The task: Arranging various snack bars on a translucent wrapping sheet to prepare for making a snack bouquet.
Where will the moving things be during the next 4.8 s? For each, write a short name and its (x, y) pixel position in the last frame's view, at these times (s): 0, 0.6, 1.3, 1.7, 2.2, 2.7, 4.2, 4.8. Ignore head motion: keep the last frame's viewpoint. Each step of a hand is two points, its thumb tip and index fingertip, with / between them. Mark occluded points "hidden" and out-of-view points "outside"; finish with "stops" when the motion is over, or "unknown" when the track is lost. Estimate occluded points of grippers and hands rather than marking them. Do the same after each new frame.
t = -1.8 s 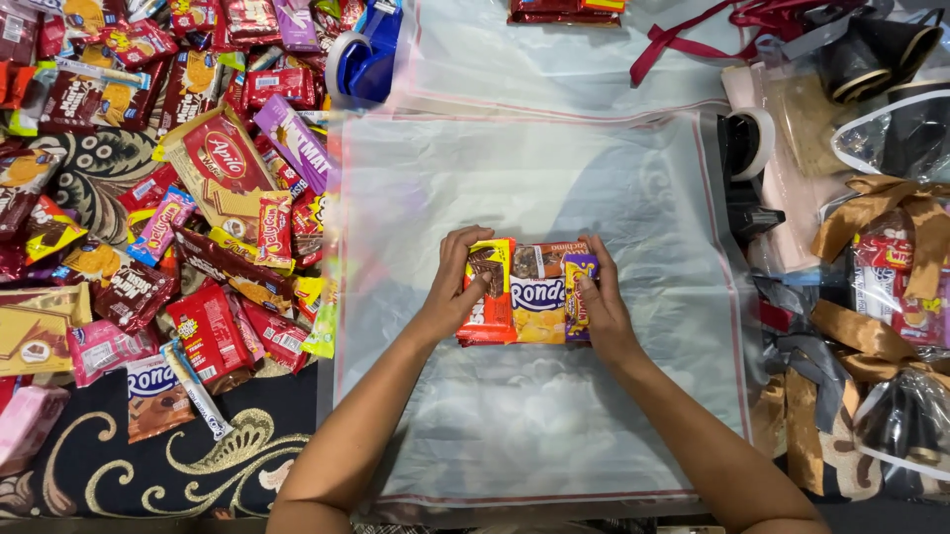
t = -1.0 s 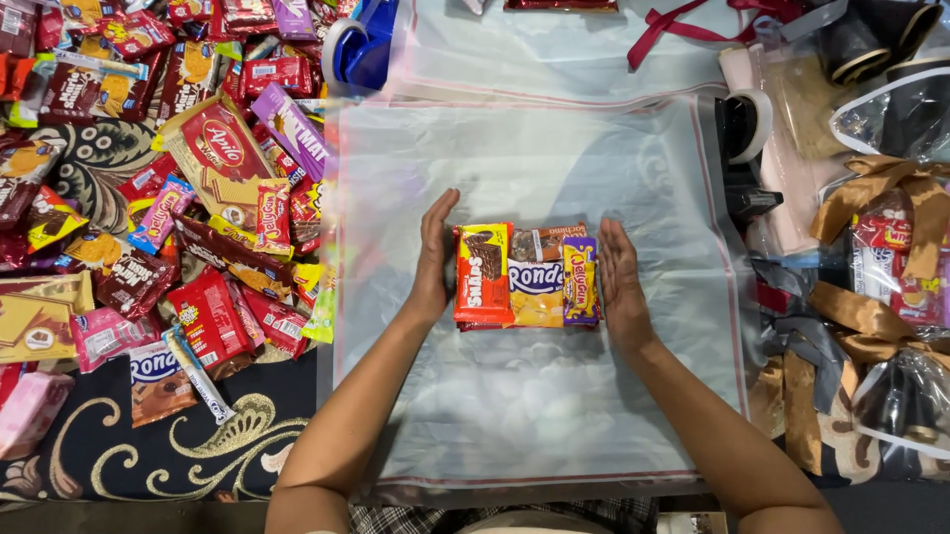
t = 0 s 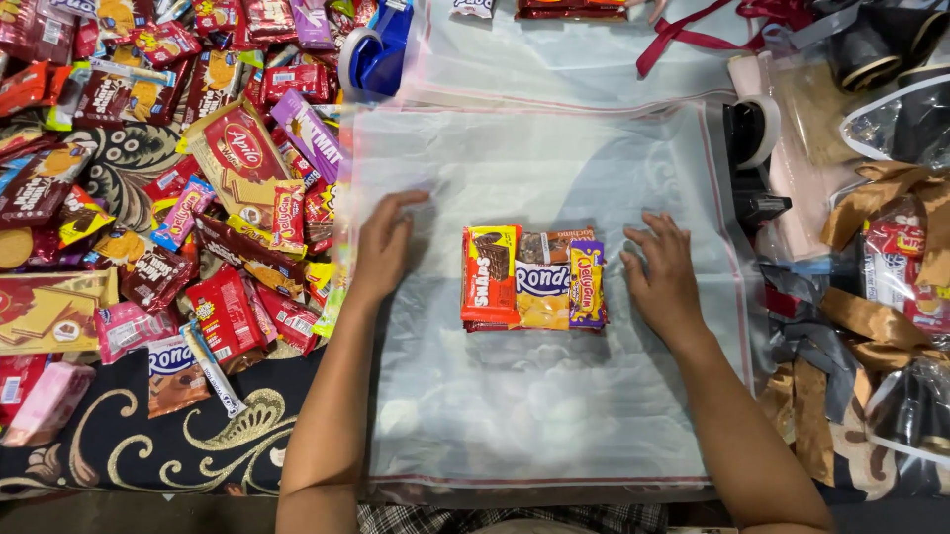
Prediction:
left hand: (408, 220)/(426, 195) (468, 243)/(470, 208) (453, 231)/(460, 200) (455, 281)/(462, 243) (452, 291)/(448, 251) (490, 336)/(477, 280) (440, 475)/(433, 392) (359, 449)/(368, 434)
right hand: (622, 253)/(626, 231) (607, 267)/(615, 225) (622, 251)/(625, 217) (618, 310)/(636, 267) (634, 308)/(653, 267) (584, 343)/(606, 286) (677, 414)/(696, 351) (720, 469)/(716, 383)

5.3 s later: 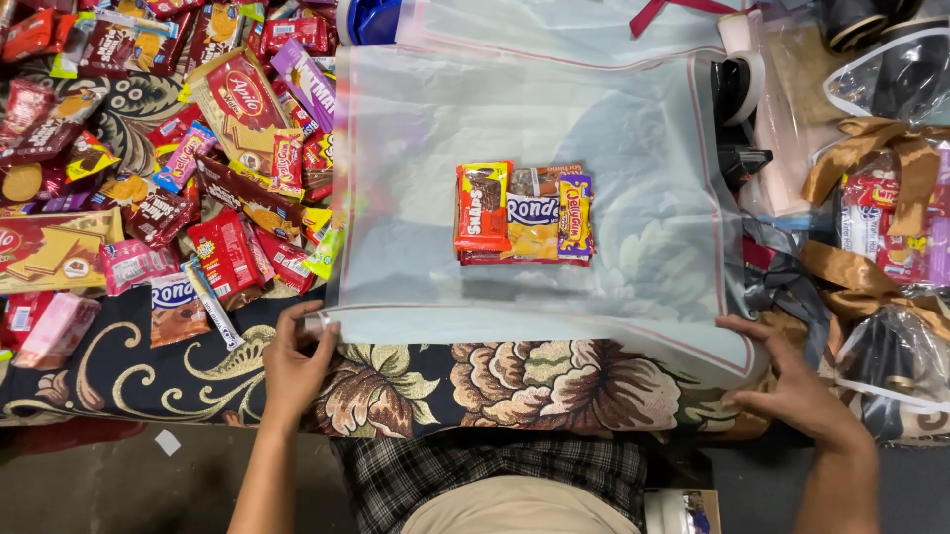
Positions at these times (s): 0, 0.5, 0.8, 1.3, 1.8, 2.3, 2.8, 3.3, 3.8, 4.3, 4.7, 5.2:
translucent pale blue wrapping sheet: (531, 211) (532, 200) (533, 198) (532, 198) (531, 196) (530, 197) (530, 197) (529, 194) (528, 190) (531, 179) stops
left hand: (334, 329)/(320, 306) (345, 312)/(320, 285) (349, 302)/(342, 276) (388, 304)/(380, 271) (475, 352)/(473, 290) (430, 338)/(460, 297) (414, 331)/(447, 294) (408, 324)/(432, 290) (406, 319)/(405, 303) (395, 289)/(388, 283) (393, 274)/(375, 280) (401, 269)/(366, 280)
right hand: (721, 403)/(723, 320) (736, 306)/(734, 313) (723, 307)/(733, 323) (721, 311)/(732, 330) (602, 345)/(613, 286) (598, 349)/(601, 296) (606, 348)/(603, 298) (636, 338)/(622, 300) (640, 330)/(640, 313) (660, 291)/(663, 286) (661, 279)/(656, 280) (646, 278)/(665, 284)

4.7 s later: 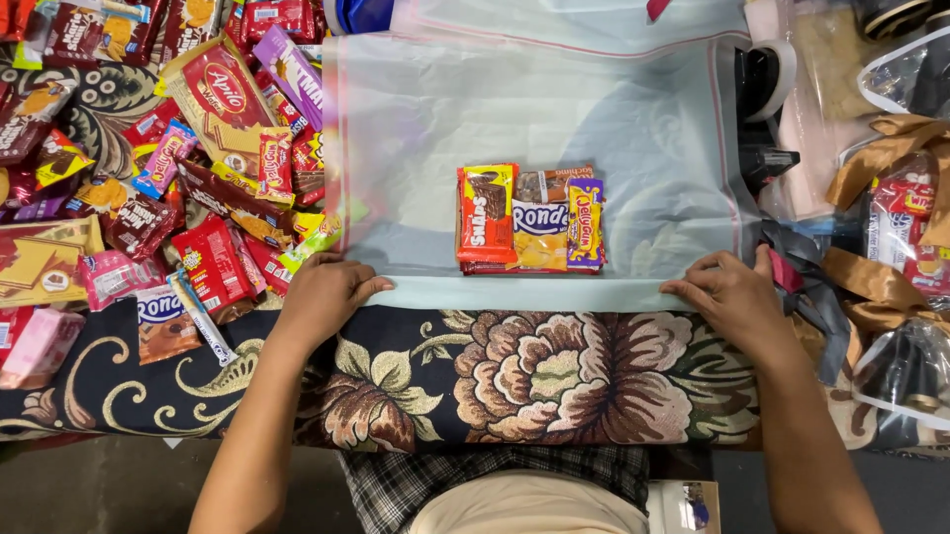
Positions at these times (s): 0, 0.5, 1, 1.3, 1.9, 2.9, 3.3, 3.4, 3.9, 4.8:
translucent pale blue wrapping sheet: (536, 182) (537, 182) (538, 181) (536, 181) (536, 181) (538, 171) (538, 167) (537, 165) (539, 163) (539, 157)
left hand: (391, 285)/(372, 290) (399, 278)/(362, 289) (415, 283)/(415, 263) (528, 359)/(531, 298) (536, 364)/(527, 297) (467, 290)/(462, 279) (466, 273)/(452, 268) (463, 269)/(451, 265) (493, 262)/(494, 246) (492, 256)/(489, 252)
right hand: (674, 288)/(667, 288) (657, 286)/(676, 290) (649, 284)/(672, 281) (646, 281)/(676, 287) (612, 298)/(623, 278) (583, 287)/(592, 280) (582, 273)/(602, 268) (584, 270)/(604, 265) (590, 262)/(607, 263) (577, 259)/(582, 255)

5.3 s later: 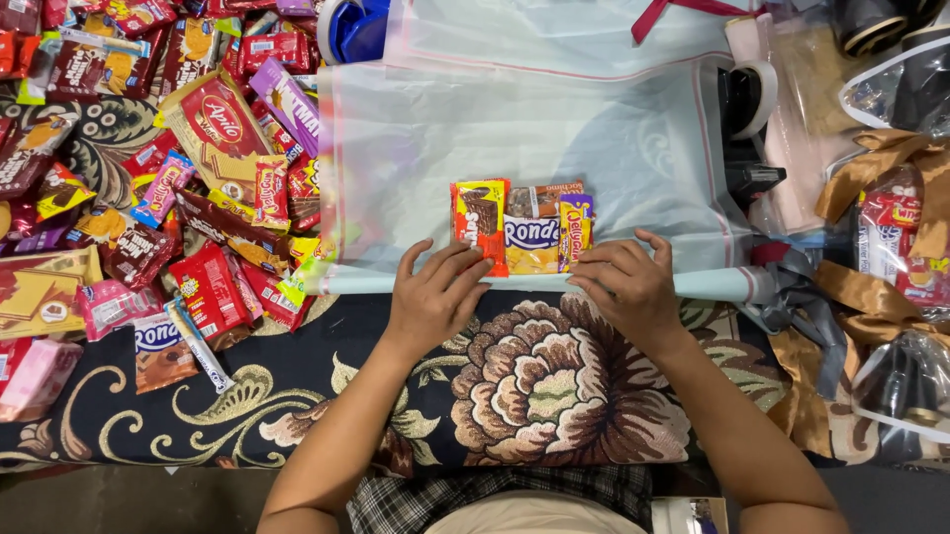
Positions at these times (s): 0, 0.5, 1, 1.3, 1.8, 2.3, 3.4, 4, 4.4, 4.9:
left hand: (489, 279)/(492, 264) (518, 280)/(527, 266) (517, 281)/(525, 268) (516, 285)/(524, 273) (516, 289)/(526, 274) (514, 288)/(523, 273) (506, 300)/(501, 284) (502, 301)/(495, 291) (504, 291)/(507, 273) (503, 293)/(507, 278)
right hand: (575, 274)/(576, 273) (567, 247)/(563, 233) (507, 177)/(525, 197) (509, 189)/(528, 204) (506, 189)/(525, 205) (531, 240)/(533, 233) (566, 294)/(564, 288) stops

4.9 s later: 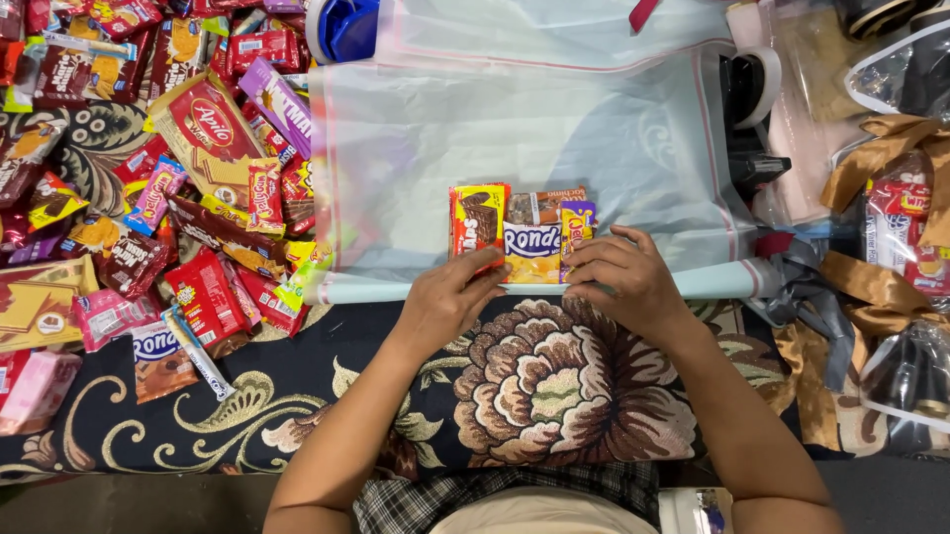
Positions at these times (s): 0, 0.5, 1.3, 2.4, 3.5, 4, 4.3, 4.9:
left hand: (502, 291)/(507, 276) (505, 288)/(514, 258) (499, 288)/(533, 284) (493, 289)/(522, 285) stops
right hand: (565, 290)/(570, 284) (569, 290)/(568, 275) (579, 282)/(585, 281) (804, 148)/(810, 151) (771, 183)/(769, 184) (764, 195)/(771, 206) (635, 272)/(614, 259) (551, 290)/(532, 279)

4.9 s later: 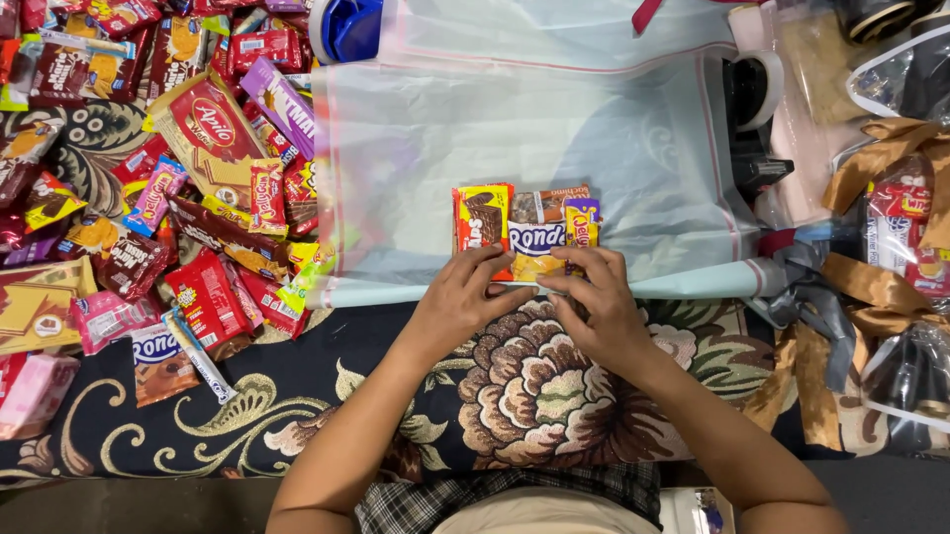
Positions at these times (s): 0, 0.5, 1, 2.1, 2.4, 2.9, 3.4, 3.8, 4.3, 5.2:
bundle of snack bars: (527, 233) (526, 234) (526, 233) (529, 234) (529, 234) (504, 268) (521, 247) (517, 248) (536, 220) (537, 216)
translucent pale blue wrapping sheet: (528, 181) (529, 182) (529, 181) (536, 182) (544, 190) (522, 225) (492, 256) (488, 256) (484, 255) (492, 272)
left hand: (508, 290)/(532, 288) (508, 290)/(533, 288) (508, 290)/(532, 286) (487, 130)/(475, 76) (493, 160)/(497, 144) (457, 205)/(462, 180) (450, 246)/(431, 204) (438, 280)/(433, 271) (565, 400)/(580, 416) (494, 357)/(506, 316)
right hand: (558, 294)/(540, 282) (548, 287)/(554, 261) (550, 284)/(541, 272) (589, 315)/(571, 302) (608, 284)/(565, 301) (580, 297)/(560, 329) (587, 189)/(576, 220) (556, 253)/(557, 225) (579, 210)/(566, 176) (578, 290)/(604, 247)

